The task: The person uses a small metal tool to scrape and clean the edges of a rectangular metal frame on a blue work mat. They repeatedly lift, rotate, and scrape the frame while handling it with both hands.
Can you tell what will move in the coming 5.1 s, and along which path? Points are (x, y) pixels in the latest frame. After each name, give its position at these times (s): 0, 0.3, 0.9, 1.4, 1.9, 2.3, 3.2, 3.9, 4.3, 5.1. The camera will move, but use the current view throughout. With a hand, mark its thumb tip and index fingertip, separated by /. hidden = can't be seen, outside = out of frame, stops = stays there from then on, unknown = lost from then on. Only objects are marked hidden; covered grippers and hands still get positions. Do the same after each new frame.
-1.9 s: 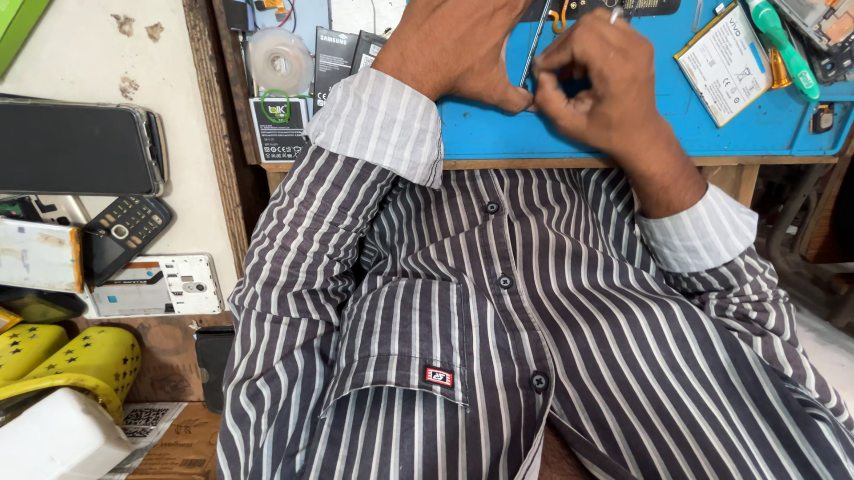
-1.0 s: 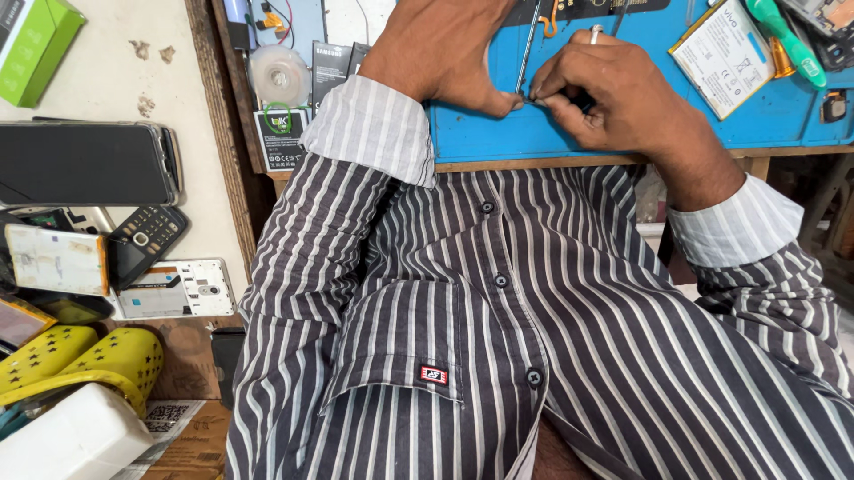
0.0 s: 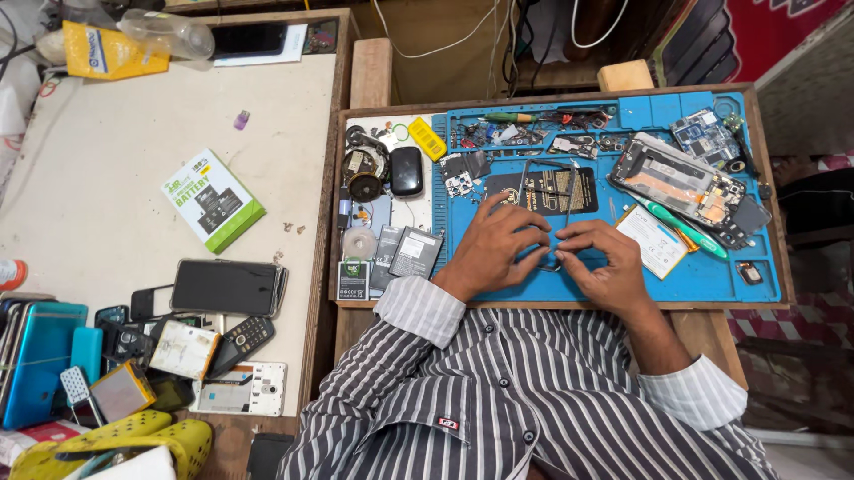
rectangular metal phone frame: (547, 213) (544, 220) (546, 221) (558, 213) (558, 216) (558, 220) (558, 225) stops
small metal scraping blade: (554, 248) (560, 254) (546, 257) (533, 259) hidden hidden (511, 234) (507, 238) (508, 240) hidden
left hand: (542, 254)/(541, 245) (532, 260)/(529, 252) (476, 239)/(466, 235) (521, 248)/(509, 196) (527, 275)/(508, 199) (529, 282)/(509, 203) (531, 276)/(497, 228) (524, 269)/(497, 230) stops
right hand: (561, 254)/(566, 246) (565, 256)/(570, 249) (563, 269)/(565, 262) (547, 273)/(548, 265) (643, 225)/(652, 227) (674, 209)/(687, 204) (522, 235)/(525, 233) stops

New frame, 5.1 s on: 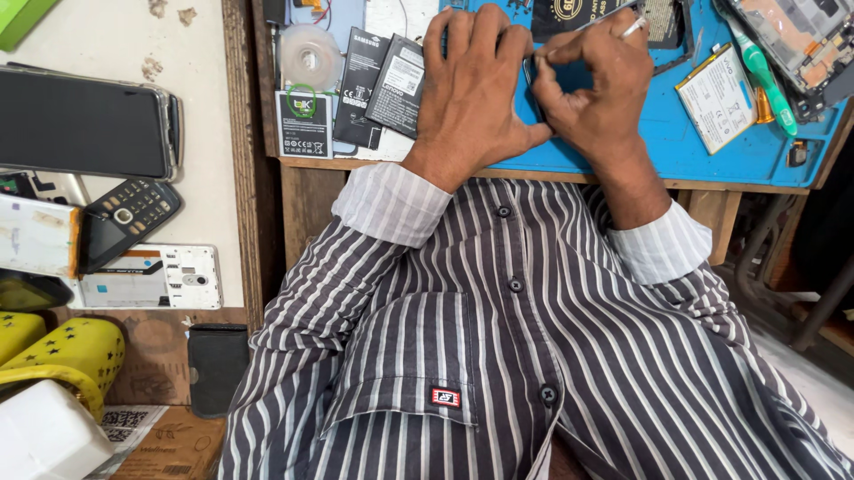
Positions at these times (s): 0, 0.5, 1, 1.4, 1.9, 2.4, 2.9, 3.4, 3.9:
left hand: (544, 115)/(522, 47) (539, 117)/(521, 51) (539, 119)/(520, 51) (540, 118)/(520, 53) (537, 118)/(522, 51) (546, 120)/(523, 49) (564, 106)/(535, 41) (562, 56)/(549, 50) (536, 25)/(509, 33)
right hand: (551, 66)/(562, 67) (549, 72)/(558, 73) (549, 72)/(560, 77) (548, 74)/(559, 78) (562, 63)/(568, 66) (561, 58)/(581, 63) (614, 67)/(631, 70) (594, 115)/(607, 115) (597, 120)/(613, 119)

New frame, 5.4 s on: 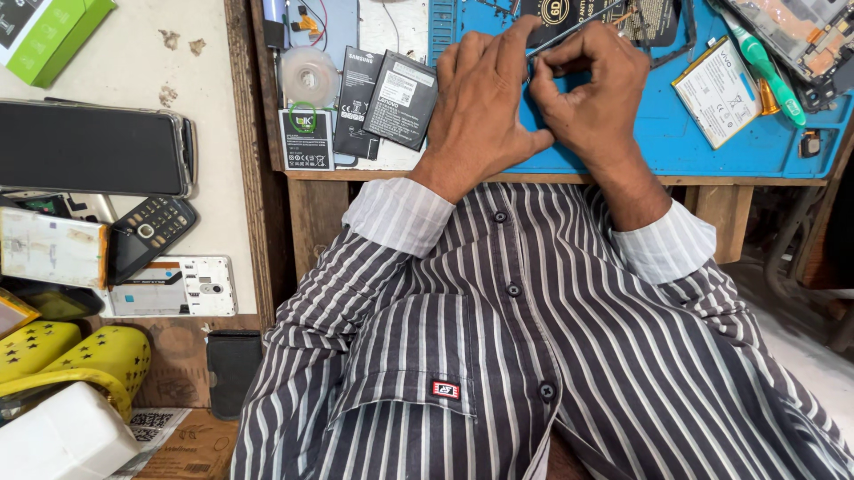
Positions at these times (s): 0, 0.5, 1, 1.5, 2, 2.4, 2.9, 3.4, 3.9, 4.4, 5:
small metal scraping blade: hidden hidden hidden (529, 67) (526, 75) hidden hidden hidden (533, 69) (522, 82) (525, 79)
left hand: (542, 130)/(528, 19) (556, 128)/(524, 53) (555, 127)/(521, 60) (546, 115)/(512, 65) (536, 111)/(509, 70) (538, 119)/(509, 75) (556, 136)/(525, 47) (551, 135)/(517, 68) (547, 122)/(515, 69) (544, 115)/(516, 66) (543, 115)/(518, 65)
right hand: (540, 61)/(559, 59) (556, 78)/(567, 72) (559, 84)/(560, 77) (539, 76)/(548, 73) (532, 81)/(544, 79) (544, 69)/(553, 68) (577, 58)/(584, 56) (552, 69)/(556, 62) (544, 73)/(548, 67) (531, 88)/(536, 84) (533, 83)/(539, 82)

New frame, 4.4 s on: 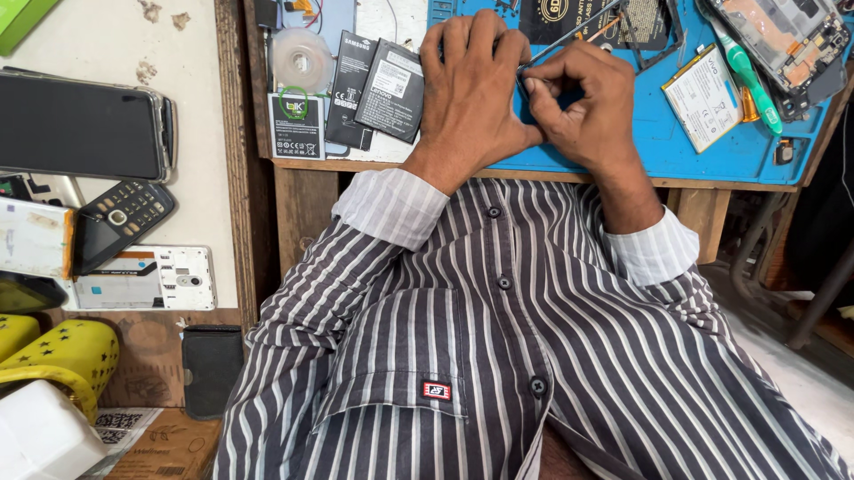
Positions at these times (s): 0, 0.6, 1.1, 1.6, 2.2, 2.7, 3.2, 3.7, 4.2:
rectangular metal phone frame: (598, 56) (602, 52) (602, 55) (605, 48) (604, 45) (608, 45) (615, 23) stops
small metal scraping blade: (523, 76) (526, 72) (530, 63) (529, 71) (534, 55) hidden hidden hidden hidden
left hand: (545, 110)/(518, 59) (543, 109)/(521, 58) (549, 113)/(522, 55) (543, 113)/(523, 55) (543, 114)/(523, 53) (564, 117)/(525, 50) (553, 35)/(539, 25) (551, 25)/(531, 22) outside
right hand: (532, 81)/(537, 78) (535, 77)/(540, 76) (539, 71)/(546, 69) (538, 72)/(547, 70) (540, 59)/(550, 56) (583, 47)/(585, 46) (596, 66)/(600, 54) (594, 76)/(596, 62) (587, 81)/(584, 69)

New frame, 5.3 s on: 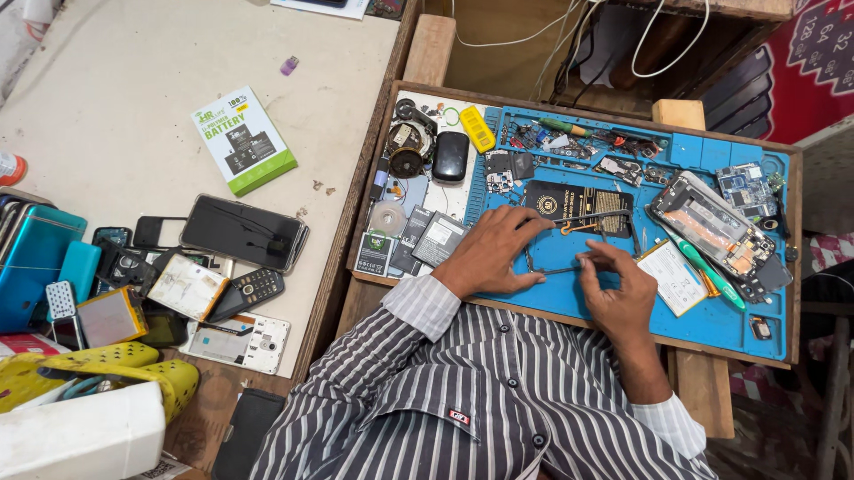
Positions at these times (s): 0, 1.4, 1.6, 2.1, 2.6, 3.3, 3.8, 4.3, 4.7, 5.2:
small metal scraping blade: hidden hidden hidden hidden hidden hidden (537, 233) (532, 244) (539, 273) hidden
left hand: (539, 281)/(550, 224) (540, 275)/(548, 199) (538, 276)/(546, 201) (538, 275)/(546, 199) (535, 269)/(545, 200) (539, 280)/(546, 207) (539, 288)/(541, 209) (540, 282)/(540, 210) (538, 280)/(539, 216) (541, 286)/(538, 219)
right hand: (586, 260)/(592, 242) (541, 231)/(542, 220) (541, 230)/(542, 220) (540, 235)/(540, 226) (538, 243)/(540, 235) (535, 237)/(539, 226) (545, 235)/(548, 230) (543, 248)/(543, 245) (547, 274)/(551, 271) (545, 265)/(550, 264)

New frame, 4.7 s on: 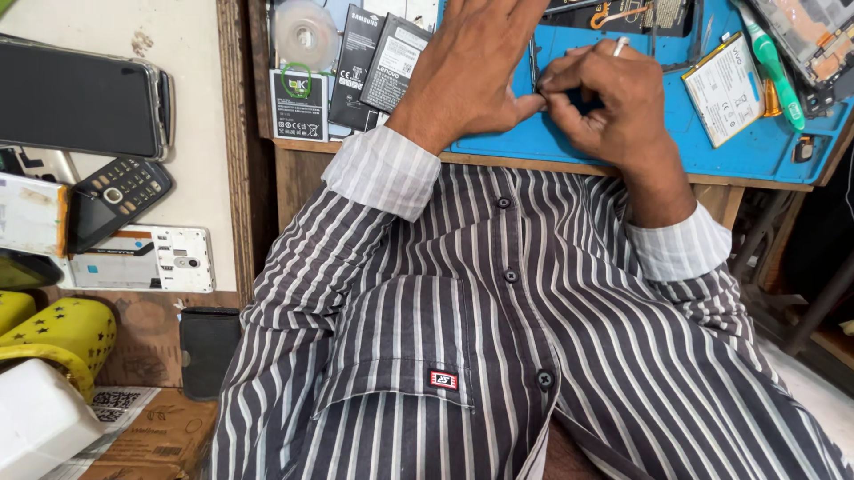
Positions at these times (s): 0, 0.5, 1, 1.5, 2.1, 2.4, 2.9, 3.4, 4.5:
rectangular metal phone frame: (614, 33) (609, 43) stops
left hand: (534, 98)/outside (537, 107)/outside (538, 108)/outside (536, 105)/outside (535, 108)/outside (533, 107)/(544, 1) (533, 108)/(545, 1) stops
right hand: (551, 90)/(559, 86) (548, 74)/(557, 73) (551, 70)/(555, 68) (548, 81)/(556, 79) (550, 79)/(557, 78) (550, 95)/(559, 95) (550, 88)/(556, 87) (550, 80)/(557, 80) (545, 96)/(555, 93)

